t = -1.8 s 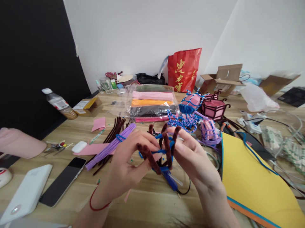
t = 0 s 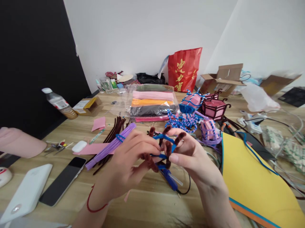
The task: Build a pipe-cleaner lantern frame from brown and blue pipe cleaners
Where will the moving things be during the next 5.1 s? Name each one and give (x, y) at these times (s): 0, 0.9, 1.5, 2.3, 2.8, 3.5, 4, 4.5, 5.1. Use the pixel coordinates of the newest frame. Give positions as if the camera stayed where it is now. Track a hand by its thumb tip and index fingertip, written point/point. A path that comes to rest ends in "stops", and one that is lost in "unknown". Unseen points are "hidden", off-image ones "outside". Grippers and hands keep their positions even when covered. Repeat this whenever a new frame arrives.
brown and blue pipe-cleaner lantern frame: (162, 149) (155, 145) (155, 137) (164, 139) (165, 138) (161, 136) (157, 132) (156, 131) (161, 139)
left hand: (156, 158)/(163, 158) (154, 150)/(153, 148) (157, 147)/(157, 146) (165, 153)/(166, 146) (164, 152)/(167, 147) (158, 149)/(159, 146) (157, 145)/(159, 142) (157, 143)/(157, 140) (165, 153)/(166, 144)
right hand: (167, 159)/(168, 136) (171, 144)/(176, 125) (173, 142)/(179, 135) (168, 148)/(177, 141) (169, 149)/(177, 139) (185, 145)/(189, 143) (192, 145)/(189, 160) (173, 160)/(177, 166) (171, 145)/(183, 139)

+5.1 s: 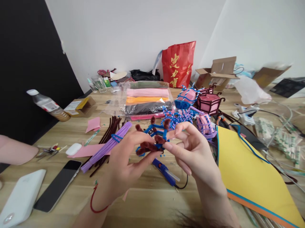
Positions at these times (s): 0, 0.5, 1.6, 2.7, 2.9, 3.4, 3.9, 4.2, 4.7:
brown and blue pipe-cleaner lantern frame: (154, 137) (151, 138) (150, 123) (150, 134) (153, 135) stops
left hand: (159, 151)/(158, 143) (156, 149)/(152, 140) (144, 129)/(138, 127) (153, 144)/(154, 141) (149, 145)/(156, 142) (150, 143)/(158, 140) (148, 142)/(155, 142) (149, 145)/(157, 141) (147, 145)/(154, 143)
right hand: (163, 144)/(176, 136) (160, 148)/(172, 137) (165, 136)/(166, 127) (165, 139)/(161, 128) (158, 140)/(154, 133) (160, 141)/(161, 136) (158, 142)/(160, 136) (161, 139)/(164, 135) (161, 139)/(164, 137)

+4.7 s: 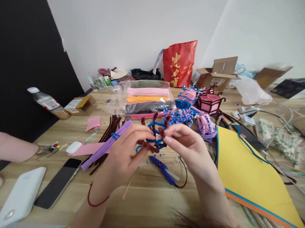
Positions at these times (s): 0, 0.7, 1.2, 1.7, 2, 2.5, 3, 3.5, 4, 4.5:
brown and blue pipe-cleaner lantern frame: (155, 134) (154, 140) (154, 136) (154, 138) (153, 136) (155, 125) (153, 125) (154, 124) (152, 127) (154, 130)
left hand: (147, 143)/(155, 142) (150, 151)/(156, 152) (155, 146)/(152, 143) (151, 144)/(148, 148) (151, 139)/(147, 143) (151, 137)/(147, 132) (145, 140)/(141, 130) (148, 137)/(146, 127) (147, 138)/(148, 137) (151, 144)/(152, 140)
right hand: (162, 138)/(165, 136) (160, 143)/(164, 139) (160, 139)/(163, 135) (156, 144)/(159, 139) (164, 137)/(161, 133) (162, 142)/(163, 135) (162, 144)/(159, 140) (162, 140)/(159, 138) (161, 141)/(160, 140) (163, 144)/(163, 143)

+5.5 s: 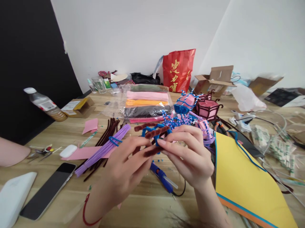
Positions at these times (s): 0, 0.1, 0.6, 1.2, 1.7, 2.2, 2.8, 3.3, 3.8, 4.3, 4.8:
brown and blue pipe-cleaner lantern frame: (153, 139) (154, 139) (157, 144) (157, 150) (153, 151) (149, 148) (150, 142) (152, 142) (153, 142) (156, 139) (151, 137)
left hand: (147, 154)/(159, 149) (146, 154)/(159, 150) (154, 159)/(161, 156) (152, 162)/(163, 163) (151, 163)/(162, 162) (146, 159)/(158, 155) (152, 158)/(155, 151) (147, 155)/(153, 153) (148, 149)/(151, 148) (151, 150)/(150, 145) (146, 148)/(146, 143)
right hand: (165, 147)/(157, 141) (166, 148)/(157, 142) (168, 144)/(166, 136) (169, 148)/(165, 146) (168, 147)/(161, 141) (163, 157)/(160, 139) (158, 152)/(158, 131) (160, 146)/(160, 141) (160, 159)/(160, 140) (159, 156)/(159, 136) (154, 152)/(154, 135)

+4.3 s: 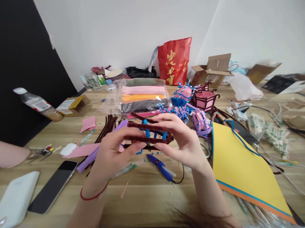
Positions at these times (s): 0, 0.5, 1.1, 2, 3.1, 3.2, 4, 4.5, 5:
left hand: (146, 142)/(145, 137) (141, 140)/(141, 135) (153, 140)/(147, 137) (150, 143)/(148, 142) (152, 145)/(151, 144) (152, 144)/(152, 143) (152, 146)/(148, 142) (149, 145)/(142, 141) (149, 149)/(144, 142)
right hand: (154, 146)/(152, 127) (149, 143)/(147, 127) (149, 145)/(151, 134) (149, 141)/(150, 141) (151, 141)/(150, 142) (152, 140)/(151, 141) (151, 146)/(154, 133) (153, 148)/(155, 130) (155, 149)/(157, 131)

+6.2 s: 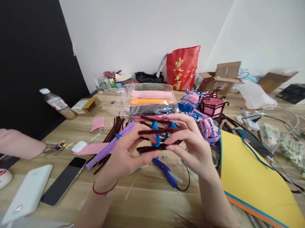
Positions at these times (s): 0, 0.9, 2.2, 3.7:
brown and blue pipe-cleaner lantern frame: (158, 134) (145, 121) (150, 124) (149, 127)
blue hot glue gun: (166, 172) (166, 172) (205, 153) (198, 154)
left hand: (158, 153)/(157, 144) (138, 124)/(136, 121) (147, 131)/(144, 127) (150, 137)/(150, 133)
right hand: (165, 146)/(165, 146) (178, 165)/(170, 158) (191, 159)/(198, 141) (188, 157)/(190, 143)

